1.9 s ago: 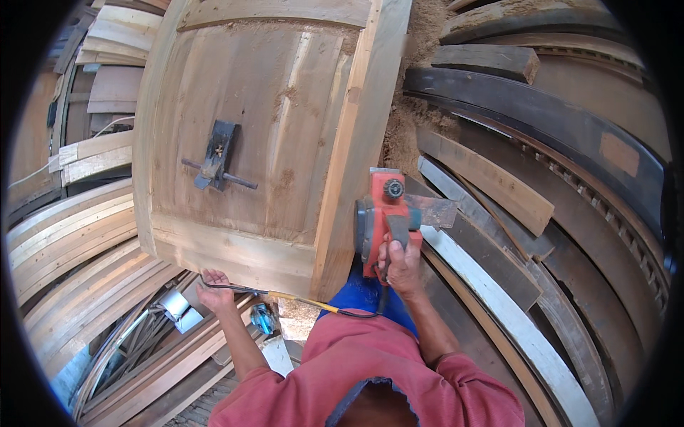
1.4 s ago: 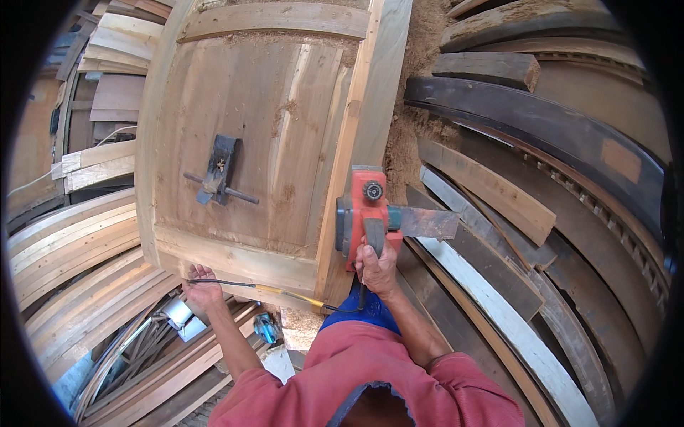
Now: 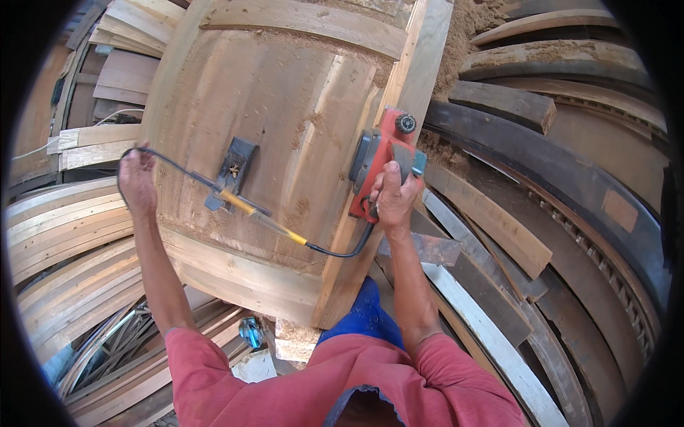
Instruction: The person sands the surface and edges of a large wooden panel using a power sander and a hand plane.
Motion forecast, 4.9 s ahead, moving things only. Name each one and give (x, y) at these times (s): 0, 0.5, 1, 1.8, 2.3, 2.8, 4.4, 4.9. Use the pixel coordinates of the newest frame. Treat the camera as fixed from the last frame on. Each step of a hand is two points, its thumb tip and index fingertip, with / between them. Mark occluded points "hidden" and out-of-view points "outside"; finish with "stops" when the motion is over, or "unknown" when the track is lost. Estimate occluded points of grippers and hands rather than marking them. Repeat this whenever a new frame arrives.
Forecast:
red electric planer: (385, 165) (400, 119) (406, 90) (417, 52) (426, 18) (438, 18) (396, 191) (418, 114)
black power cord with yellow tape: (237, 203) (266, 185) (269, 172) (290, 146) (316, 115) (336, 107) (275, 266) (277, 196)
left hand: (134, 154)/(137, 146) (186, 167)/(178, 158) (186, 163)/(180, 155) (189, 170)/(185, 161) (192, 180)/(194, 170) (185, 170)/(184, 162) (155, 186)/(164, 190) (120, 138)/(129, 139)
right hand: (394, 161)/(383, 170) (414, 98)/(404, 112) (422, 59)/(413, 76) (435, 21)/(426, 31) outside outside (403, 208)/(394, 223) (436, 102)/(425, 121)

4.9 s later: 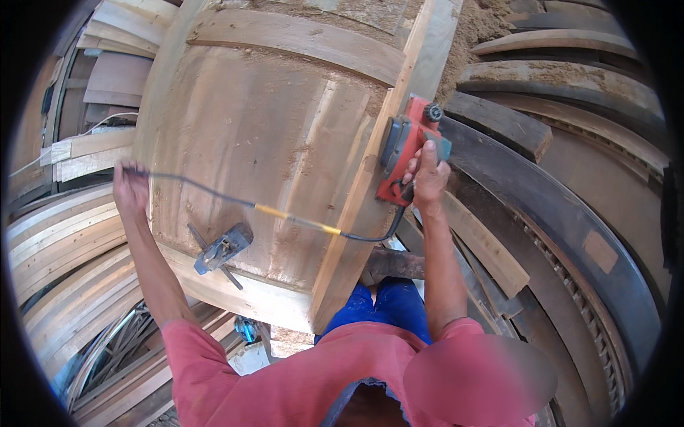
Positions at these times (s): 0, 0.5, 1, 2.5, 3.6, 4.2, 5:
red electric planer: (411, 149) (421, 91) (439, 64) (439, 49) (437, 77) (430, 118) (426, 89)
black power cord with yellow tape: (271, 211) (279, 172) (328, 158) (317, 150) (293, 153) stops
left hand: (116, 163)/(125, 165) (113, 192)/(120, 185) (131, 173)/(136, 169) (173, 85)/(157, 84) (372, 181)/(361, 157) (360, 270)/(357, 244) (357, 273)/(357, 248)
right hand: (430, 140)/(417, 156) (448, 68)/(438, 86) (462, 39)/(452, 39) (461, 23)/(451, 27) (458, 39)/(446, 49) (453, 73)/(440, 84) (459, 42)/(444, 57)

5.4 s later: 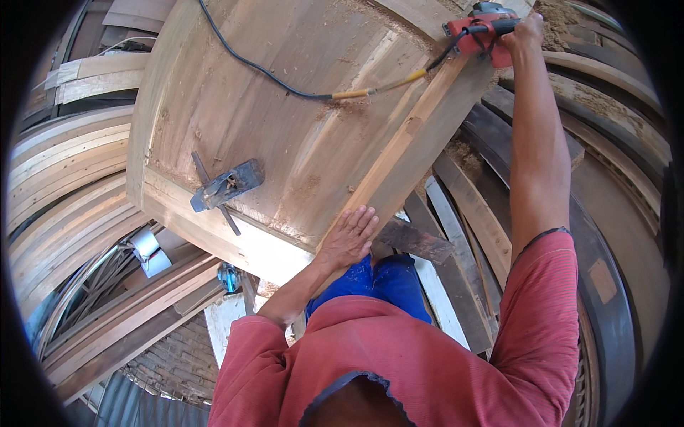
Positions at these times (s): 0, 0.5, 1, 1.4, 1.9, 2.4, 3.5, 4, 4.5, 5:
dark hand plane with crossbar handle: (228, 186) (228, 186) (228, 186) (230, 183) (376, 216) (430, 156) (400, 191) (371, 256) (361, 253) (390, 196)
left hand: (368, 243)/(375, 217) (369, 244)/(375, 222) (285, 174)/(287, 156) (228, 176)/(215, 185) (365, 209)/(350, 211) (455, 123)/(455, 106) (434, 156)/(430, 144) (398, 221)/(395, 217) (383, 221)/(379, 220) (417, 166)/(413, 154)
right hand: (531, 10)/(516, 9) (523, 6)/(508, 5) (488, 74)/(478, 82) (390, 193)/(403, 171) (360, 237)/(400, 202) (413, 165)/(451, 140) (398, 202)/(413, 174) (366, 261)/(389, 236) (358, 263)/(373, 238) (386, 211)/(395, 209)

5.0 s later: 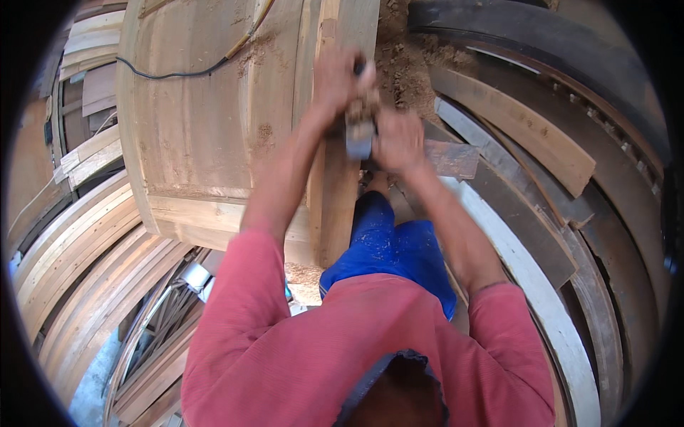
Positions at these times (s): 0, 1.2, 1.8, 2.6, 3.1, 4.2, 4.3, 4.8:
dark hand plane with crossbar handle: (361, 115) (401, 87) (290, 108) (219, 126) stops
left hand: (373, 69)/(361, 61) (360, 11)/outside (362, 198)/(345, 164) (366, 207)/(352, 174) (367, 203)/(353, 169) (367, 195)/(354, 161) (369, 193)/(357, 159) (380, 186)/(367, 149)
right hand: (368, 135)/(378, 129) (404, 101)/(425, 59) (311, 130)/(294, 107) (453, 245)/(460, 248) (579, 208)/(581, 209) (582, 245)/(592, 239) (586, 249)/(596, 244) (561, 115)/(566, 113)

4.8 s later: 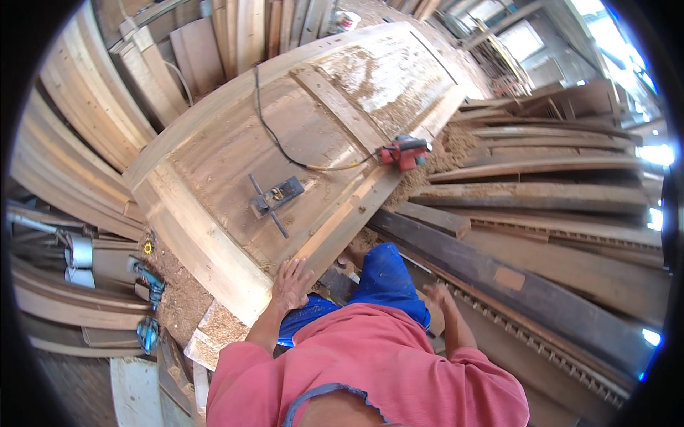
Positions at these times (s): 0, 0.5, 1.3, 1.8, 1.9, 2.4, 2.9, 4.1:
red electric planer: (405, 153) (405, 153) (405, 153) (405, 153) (405, 153) (405, 153) (405, 153) (400, 197)
black power cord with yellow tape: (315, 168) (315, 168) (315, 168) (315, 168) (315, 168) (315, 168) (315, 168) (344, 153)
left hand: (305, 298)/(310, 272) (337, 244)/(315, 223) (335, 249)/(306, 239) (334, 250)/(307, 239) (335, 248)/(308, 238) (339, 248)/(308, 238) (334, 246)/(306, 234) (351, 175)/(339, 144)
right hand: (423, 292)/(427, 292) (412, 170)/(412, 173) (400, 141)/(407, 136) (401, 141)/(406, 137) (401, 141)/(406, 136) (401, 142)/(407, 138) (401, 139)/(406, 133) (406, 196)/(402, 198)

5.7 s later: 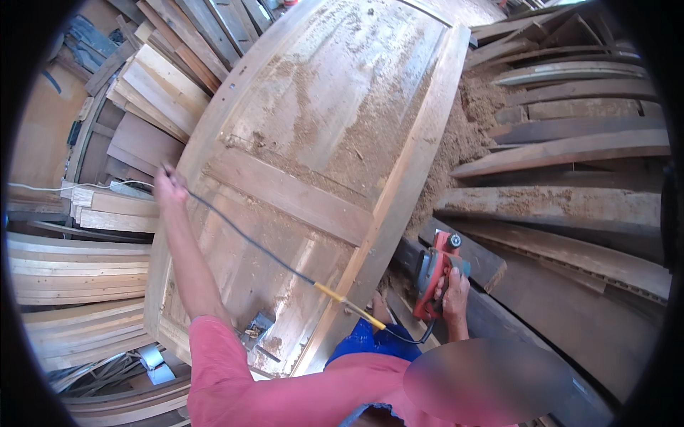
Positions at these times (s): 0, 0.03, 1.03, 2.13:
red electric planer: (438, 274) (437, 276) (405, 262) (419, 219)
black power cord with yellow tape: (326, 290) (335, 292) (329, 323) (346, 286)
left hand: (162, 162)/(167, 166) (174, 158)/(179, 163) (213, 255)/(210, 250) (326, 205)/(298, 186)
right hand: (456, 268)/(445, 274) (458, 270)/(447, 275) (427, 255)/(414, 259) (443, 206)/(430, 213)

